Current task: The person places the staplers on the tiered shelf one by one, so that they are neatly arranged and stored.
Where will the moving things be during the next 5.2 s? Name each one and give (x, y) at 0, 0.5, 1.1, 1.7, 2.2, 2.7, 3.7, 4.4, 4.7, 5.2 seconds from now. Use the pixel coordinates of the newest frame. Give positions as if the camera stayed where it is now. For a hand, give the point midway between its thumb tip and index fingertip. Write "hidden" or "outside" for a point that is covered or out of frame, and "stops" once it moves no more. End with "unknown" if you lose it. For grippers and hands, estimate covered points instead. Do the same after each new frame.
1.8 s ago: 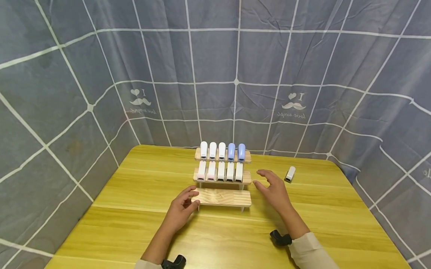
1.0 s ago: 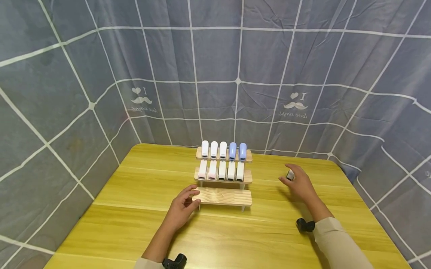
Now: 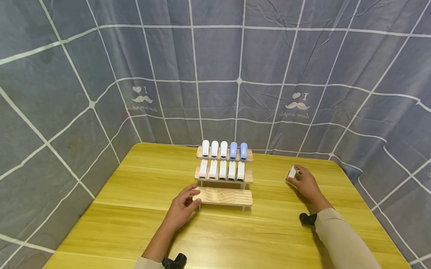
white mini stapler: (292, 173) (292, 173) (291, 172) (285, 172) (282, 174) (274, 174) (259, 173) (252, 172) stops
right hand: (290, 172) (291, 172) (289, 171) (284, 171) (280, 174) (273, 174) (256, 173) (248, 171) stops

